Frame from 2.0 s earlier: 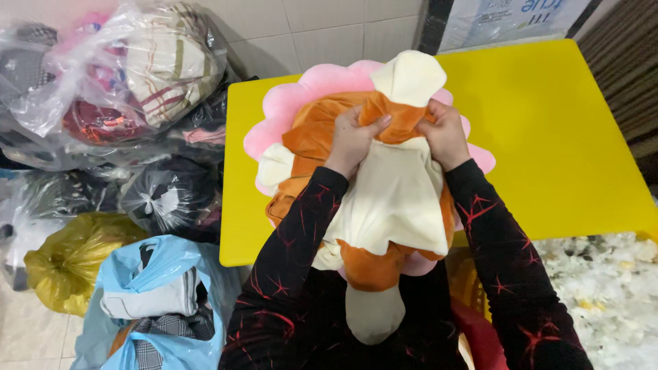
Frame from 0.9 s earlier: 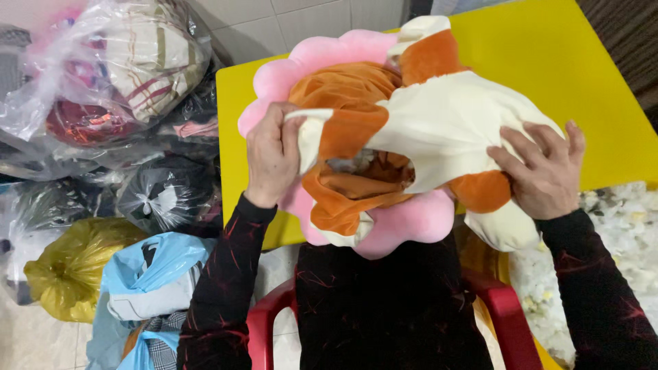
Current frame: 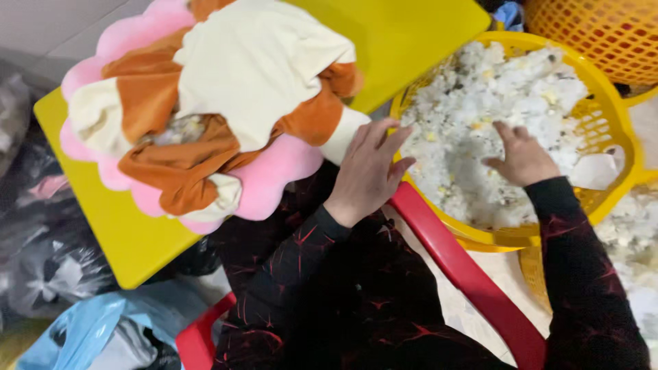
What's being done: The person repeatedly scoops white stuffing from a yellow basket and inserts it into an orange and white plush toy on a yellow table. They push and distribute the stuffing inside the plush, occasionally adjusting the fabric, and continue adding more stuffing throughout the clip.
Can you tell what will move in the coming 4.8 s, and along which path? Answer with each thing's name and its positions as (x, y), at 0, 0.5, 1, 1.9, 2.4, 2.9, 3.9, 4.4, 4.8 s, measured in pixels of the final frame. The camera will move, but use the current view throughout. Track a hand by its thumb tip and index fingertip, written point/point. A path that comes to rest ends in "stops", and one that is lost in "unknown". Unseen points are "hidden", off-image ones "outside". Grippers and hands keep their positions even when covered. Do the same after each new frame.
orange and white plush toy with pink mane: (216, 108) (216, 108) (216, 108) (216, 108) (247, 105) (241, 105) stops
handful of white stuffing: hidden hidden (506, 149) (390, 98) (145, 141) (186, 142) (177, 151) (173, 137) (192, 135)
left hand: (408, 161)/(407, 128) (474, 184)/(478, 156) (488, 148)/(463, 133) (393, 94)/(400, 101) (165, 124)/(147, 114) (214, 156)/(200, 132) (173, 141)/(143, 93) (190, 123)/(169, 78) (192, 137)/(148, 83)
right hand: (481, 163)/(494, 121) (497, 144)/(556, 117) (517, 150)/(523, 145) (423, 113)/(422, 73) (209, 115)/(197, 100) (213, 91)/(209, 86) (215, 121)/(180, 79) (192, 143)/(163, 78) (216, 84)/(159, 33)

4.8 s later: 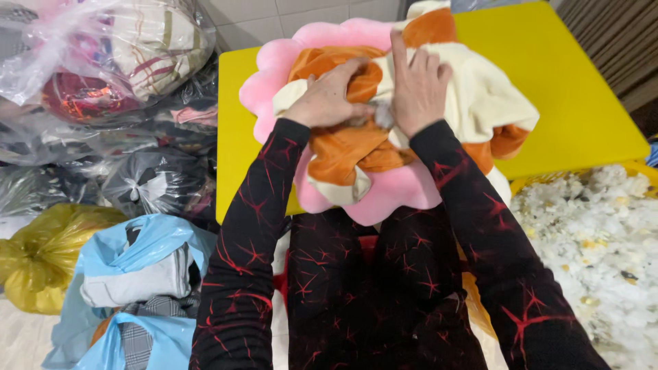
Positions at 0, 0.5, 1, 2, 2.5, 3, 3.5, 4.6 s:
orange and white plush toy with pink mane: (389, 113) (394, 114) (394, 110) (398, 99) (398, 99) (398, 99) (398, 99) (395, 93)
handful of white stuffing: (382, 115) (382, 115) (396, 119) hidden hidden hidden hidden hidden
handful of white stuffing: hidden hidden hidden hidden hidden (532, 289) (565, 283) (377, 99)
left hand: (373, 114)/(366, 59) (386, 71)/(392, 51) (401, 109)/(393, 51) (551, 280)/(567, 257) (560, 288)/(573, 268) (559, 291)/(575, 268) (566, 276)/(571, 258) (362, 126)/(372, 75)
right hand: (404, 86)/(402, 30) (411, 109)/(416, 98) (422, 101)/(421, 98) (507, 307)/(520, 292) (541, 321)/(549, 307) (532, 301)/(535, 285) (555, 296)/(557, 282) (375, 120)/(374, 94)

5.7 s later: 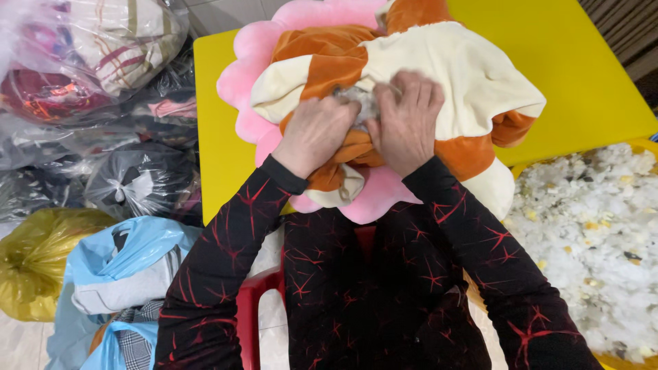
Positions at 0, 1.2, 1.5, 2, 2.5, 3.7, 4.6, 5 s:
orange and white plush toy with pink mane: (382, 108) (386, 116) (382, 112) (385, 111) (389, 102) (386, 126) (374, 114) (379, 124)
left hand: (342, 120)/(341, 123) (332, 95)/(326, 88) (324, 72)/(311, 73) (330, 100)/(319, 86) (311, 112)/(311, 102) (317, 111)/(306, 107) (346, 62)/(335, 68) (325, 84)/(328, 47)
right hand: (370, 120)/(375, 89) (398, 131)/(404, 129) (384, 153)/(395, 140) (391, 145)/(386, 131) (394, 139)/(402, 132) (462, 66)/(458, 58) (472, 35)/(471, 24) (463, 41)/(466, 36)

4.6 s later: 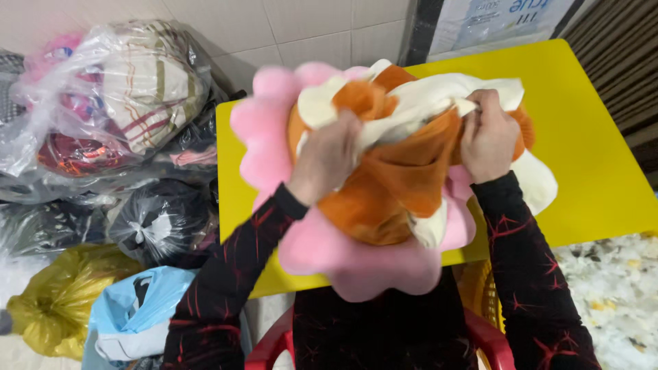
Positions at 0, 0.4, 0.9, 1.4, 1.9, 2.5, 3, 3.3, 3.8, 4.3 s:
orange and white plush toy with pink mane: (386, 170) (394, 179) (385, 177) (387, 180) (379, 176) (381, 178) (375, 167) (374, 187) (375, 170) (374, 178)
left hand: (365, 131)/(356, 134) (346, 147)/(352, 119) (397, 175)/(389, 118) (345, 145)/(345, 137) (357, 157)/(357, 149) (396, 190)/(362, 174) (379, 163)/(373, 137) (366, 165)/(371, 145) (364, 167)/(374, 135) (402, 122)/(394, 101)
right hand: (473, 115)/(472, 106) (465, 122)/(467, 119) (512, 91)/(514, 81) (476, 127)/(474, 111) (452, 158)/(443, 141) (447, 140)/(470, 98) (435, 127)/(473, 123) (445, 147)/(460, 135) (443, 117)/(464, 80) (474, 69)/(437, 87)

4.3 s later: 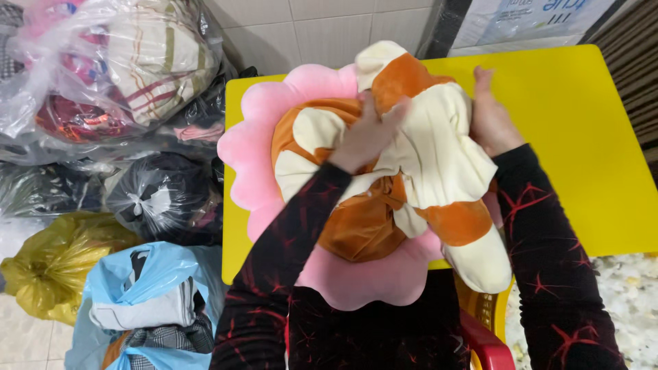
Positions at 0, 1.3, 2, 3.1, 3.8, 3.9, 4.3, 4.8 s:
orange and white plush toy with pink mane: (375, 177) (370, 174) (364, 171) (364, 191) (364, 193) (360, 198) (354, 198) (349, 199)
left hand: (407, 121)/(400, 100) (389, 115)/(357, 43) (378, 121)/(347, 52) (375, 143)/(344, 82) (374, 185)/(355, 121) (372, 186)/(356, 121) (380, 172)/(346, 121) (389, 135)/(379, 122)
right hand: (484, 71)/(444, 87) (464, 97)/(507, 36) (458, 104)/(473, 73) (464, 119)/(488, 79) (445, 128)/(457, 101) (421, 143)/(431, 105) (420, 134)/(456, 84) (411, 138)/(442, 94)

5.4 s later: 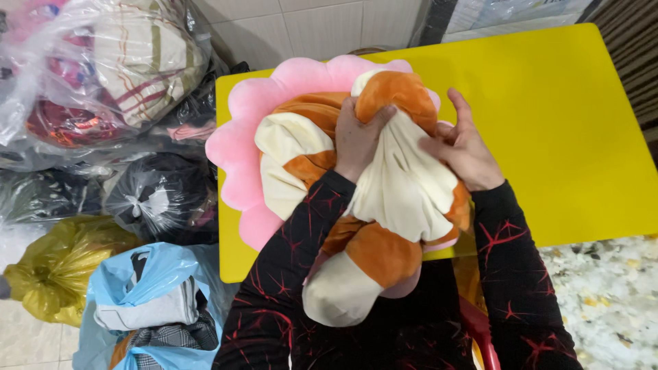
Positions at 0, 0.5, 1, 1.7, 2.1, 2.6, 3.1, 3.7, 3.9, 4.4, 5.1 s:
orange and white plush toy with pink mane: (350, 185) (362, 185) (366, 174) (357, 184) (350, 188) (349, 184) (349, 183) (358, 197) (357, 173) (354, 187) (346, 188)
left hand: (391, 110)/(371, 98) (386, 143)/(394, 128) (389, 130)/(396, 106) (373, 155)/(381, 143) (380, 154)/(375, 143) (390, 124)/(390, 127) (387, 122)/(357, 100) (389, 146)/(394, 122) (391, 139)/(401, 123) (379, 153)/(396, 129) (383, 127)/(372, 132)
right hand: (430, 139)/(453, 95) (471, 121)/(476, 115) (477, 118)/(475, 120) (444, 96)/(433, 109) (432, 104)/(436, 96) (423, 122)/(431, 107) (426, 117)/(441, 93) (451, 126)/(448, 123) (451, 111)/(452, 114) (412, 137)/(422, 125) (427, 126)/(446, 100)

